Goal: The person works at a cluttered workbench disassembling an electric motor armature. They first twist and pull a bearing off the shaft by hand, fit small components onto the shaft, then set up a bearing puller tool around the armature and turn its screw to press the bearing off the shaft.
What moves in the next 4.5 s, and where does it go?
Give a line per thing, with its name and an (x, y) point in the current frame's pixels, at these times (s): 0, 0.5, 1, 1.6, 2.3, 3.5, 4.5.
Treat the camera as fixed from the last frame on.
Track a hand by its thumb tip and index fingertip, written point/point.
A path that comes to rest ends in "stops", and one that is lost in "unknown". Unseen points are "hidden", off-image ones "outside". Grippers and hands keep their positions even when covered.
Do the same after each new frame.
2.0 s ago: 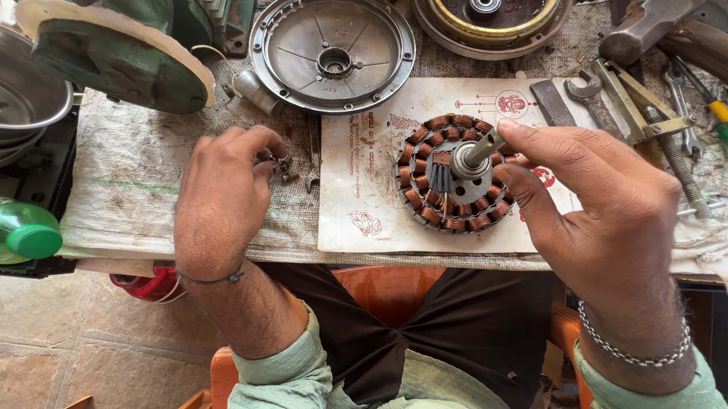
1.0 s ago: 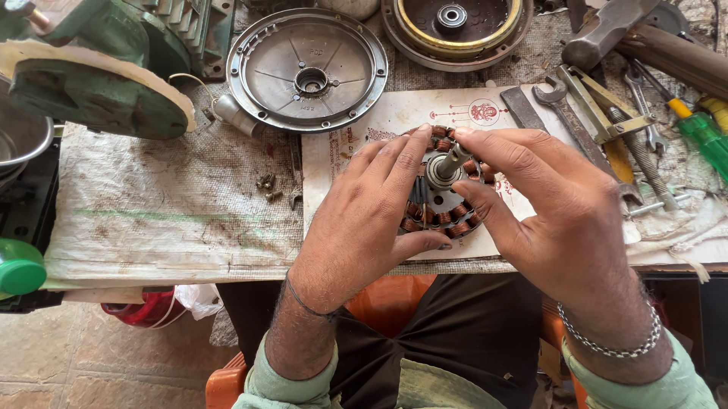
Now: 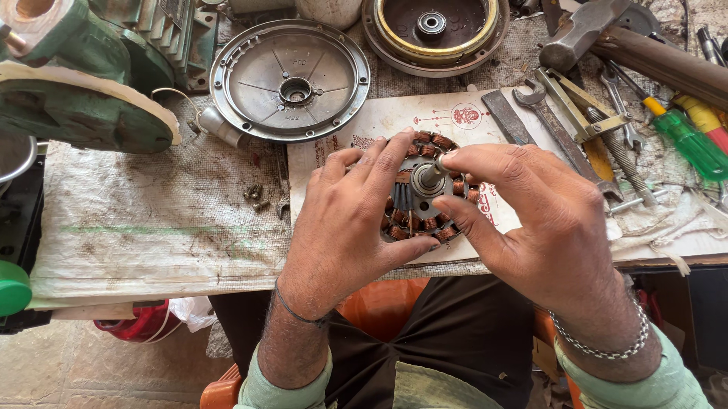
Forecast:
left hand: (434, 250)/(403, 126) (428, 249)/(397, 127) (427, 250)/(397, 131) (436, 234)/(404, 131) (427, 186)/(428, 156) (436, 178)/(427, 157) (434, 184)/(447, 147)
right hand: (437, 204)/(454, 156) (435, 208)/(453, 157) (434, 212)/(447, 158) (439, 213)/(458, 158) (623, 50)/(660, 26) (631, 23)/(643, 17) (476, 180)/(476, 167)

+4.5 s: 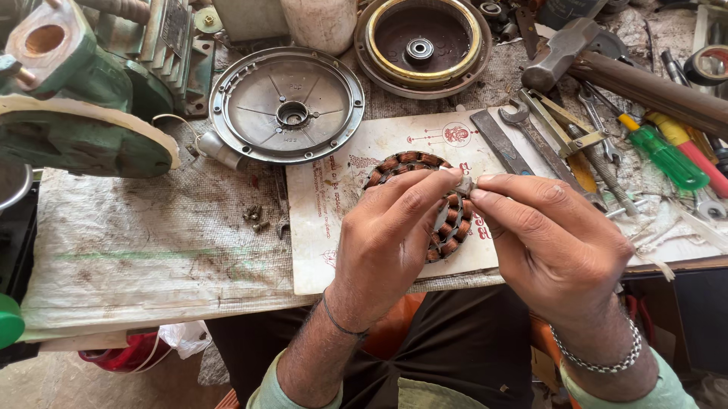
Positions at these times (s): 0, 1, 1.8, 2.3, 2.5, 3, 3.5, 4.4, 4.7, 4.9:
two-jaw bearing puller: (579, 141) (579, 141) (579, 141) (579, 141) (590, 138) (619, 133) (637, 157) (554, 166) (544, 168) (528, 174)
small flat metal strip: (469, 185) (472, 187) (488, 191) (485, 190) (488, 191) (490, 188) (486, 191) (480, 195) stops
left hand: (438, 204)/(452, 170) (430, 209)/(459, 177) (425, 208)/(461, 176) (427, 206)/(459, 176) (429, 204)/(459, 175) (446, 206)/(462, 175) (442, 198)/(443, 179) (440, 203)/(419, 168) stops
right hand: (480, 200)/(481, 189) (484, 199)/(486, 190) (632, 145)/(668, 124) (563, 154)/(609, 119) (561, 155)/(608, 127) (585, 153)/(631, 113) (588, 179)/(643, 123) (565, 174)/(537, 141) (521, 156)/(543, 124) (490, 164)/(528, 137)

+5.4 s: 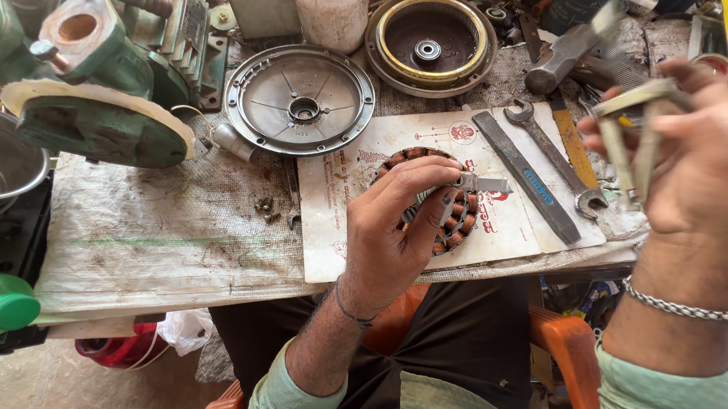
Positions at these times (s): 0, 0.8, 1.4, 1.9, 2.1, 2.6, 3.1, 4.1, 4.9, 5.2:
two-jaw bearing puller: (631, 102) (621, 97) (507, 126) (569, 127) (515, 147) (465, 149) (458, 161) (470, 151) (465, 152) (463, 151)
small flat metal strip: (489, 184) (486, 183) (483, 184) (479, 174) (475, 173) hidden hidden hidden hidden hidden
left hand: (446, 191)/(452, 174) (447, 191)/(452, 172) (447, 190)/(450, 176) (450, 194)/(450, 176) (454, 195)/(448, 174) (455, 196)/(443, 177) (448, 196)/(437, 178) (487, 218)/(451, 170) (469, 208)/(456, 160) (465, 206)/(452, 162)
right hand: (657, 117)/(654, 75) (580, 94)/(620, 64) (472, 149)/(492, 97) (532, 132)/(581, 93) (486, 138)/(525, 107) (442, 151)/(476, 122) (441, 157)/(483, 123) (444, 133)/(456, 114) (467, 147)/(474, 107) (487, 132)/(486, 116)

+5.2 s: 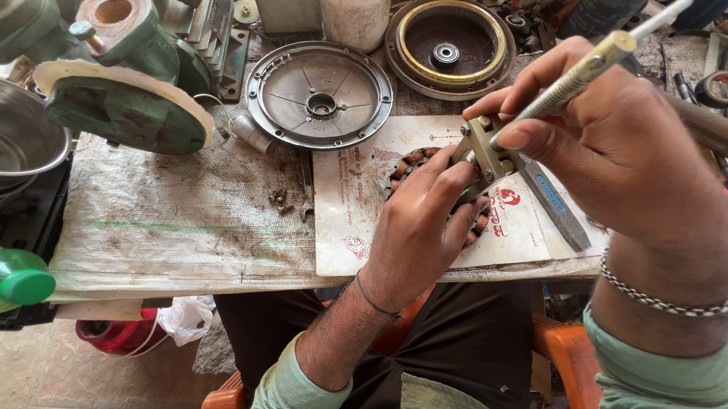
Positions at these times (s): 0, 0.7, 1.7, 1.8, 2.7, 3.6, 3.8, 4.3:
two-jaw bearing puller: (488, 149) (491, 145) (500, 145) (499, 146) (500, 144) (516, 145) stops
left hand: (479, 207)/(470, 162) (480, 205)/(473, 162) (478, 208)/(483, 160) (477, 206)/(482, 157) (478, 205)/(485, 158) stops
right hand: (510, 132)/(509, 117) (511, 138)/(512, 105) (509, 122)/(532, 83) (536, 133)/(549, 77) (516, 135)/(533, 79) (540, 154)/(517, 107) (533, 145)/(513, 107) (535, 139)/(519, 106)

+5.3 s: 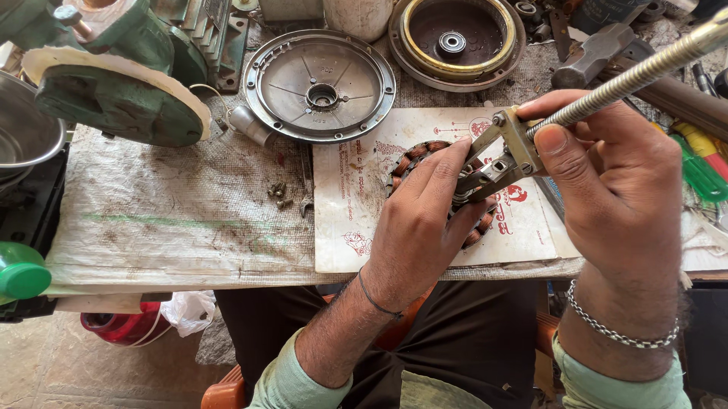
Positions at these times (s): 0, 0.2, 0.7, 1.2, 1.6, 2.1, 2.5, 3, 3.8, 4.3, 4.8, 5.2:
copper-wound motor armature with shaft: (444, 195) (442, 195) (436, 195) (437, 196) (436, 195) (434, 195) (433, 195) (433, 195) (431, 195) (433, 194) (433, 195) (427, 199)
two-jaw bearing puller: (521, 141) (520, 140) (504, 144) (514, 143) (516, 151) (512, 143) (510, 140) (509, 135) (507, 131) (510, 131) (508, 132) (497, 142)
left hand: (481, 203)/(465, 135) (480, 206)/(462, 133) (473, 204)/(455, 131) (474, 212)/(461, 131) (468, 204)/(461, 134) (473, 202)/(463, 151) (478, 201)/(464, 153) (480, 204)/(466, 155) (480, 201)/(468, 159) (481, 200)/(472, 159) (479, 199)/(476, 161) (470, 204)/(467, 161)
right hand: (541, 131)/(531, 109) (541, 129)/(533, 109) (522, 146)/(518, 113) (546, 139)/(538, 120) (554, 154)/(535, 106) (512, 143)/(521, 102) (502, 153)/(516, 100) (502, 158)/(521, 96) (509, 166)/(507, 135) (512, 165)/(509, 135) (537, 155)/(556, 74) (531, 126)/(541, 95)

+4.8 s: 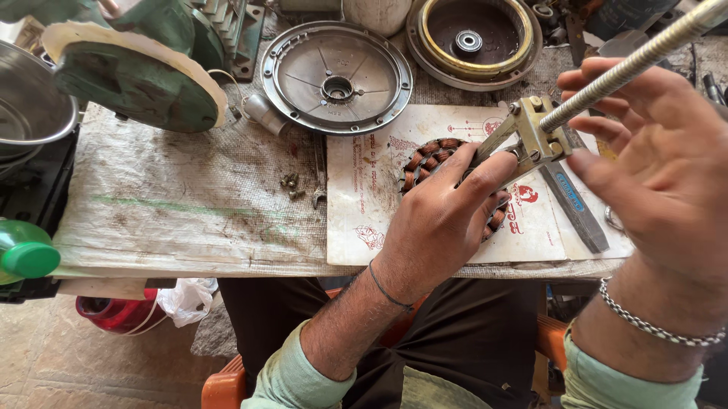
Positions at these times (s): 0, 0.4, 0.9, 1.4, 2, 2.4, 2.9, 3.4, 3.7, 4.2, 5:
copper-wound motor armature with shaft: (456, 192) (449, 195) stops
two-jaw bearing puller: (539, 131) (529, 140) (527, 141) (524, 139) (525, 140) (525, 139) (527, 143) (522, 142) (525, 144) (523, 141) (544, 142)
left hand: (502, 198)/(505, 158) (491, 202)/(496, 158) (493, 204)/(498, 160) (492, 205)/(498, 158) (490, 206)/(492, 158) (488, 206)/(492, 161) (490, 208)/(491, 160) (487, 208)/(490, 156) (486, 206)/(489, 157) (488, 204)/(489, 156) (490, 206)/(460, 147)
right hand: (569, 155)/(595, 73) (568, 125)/(579, 93) (565, 111)/(578, 96) (567, 111)/(585, 94) (588, 108)/(584, 87) (583, 117)/(583, 90) (587, 108)/(590, 83) (562, 109)/(575, 94) (570, 114)/(581, 94) (555, 122)/(561, 101) (594, 126)/(610, 71)

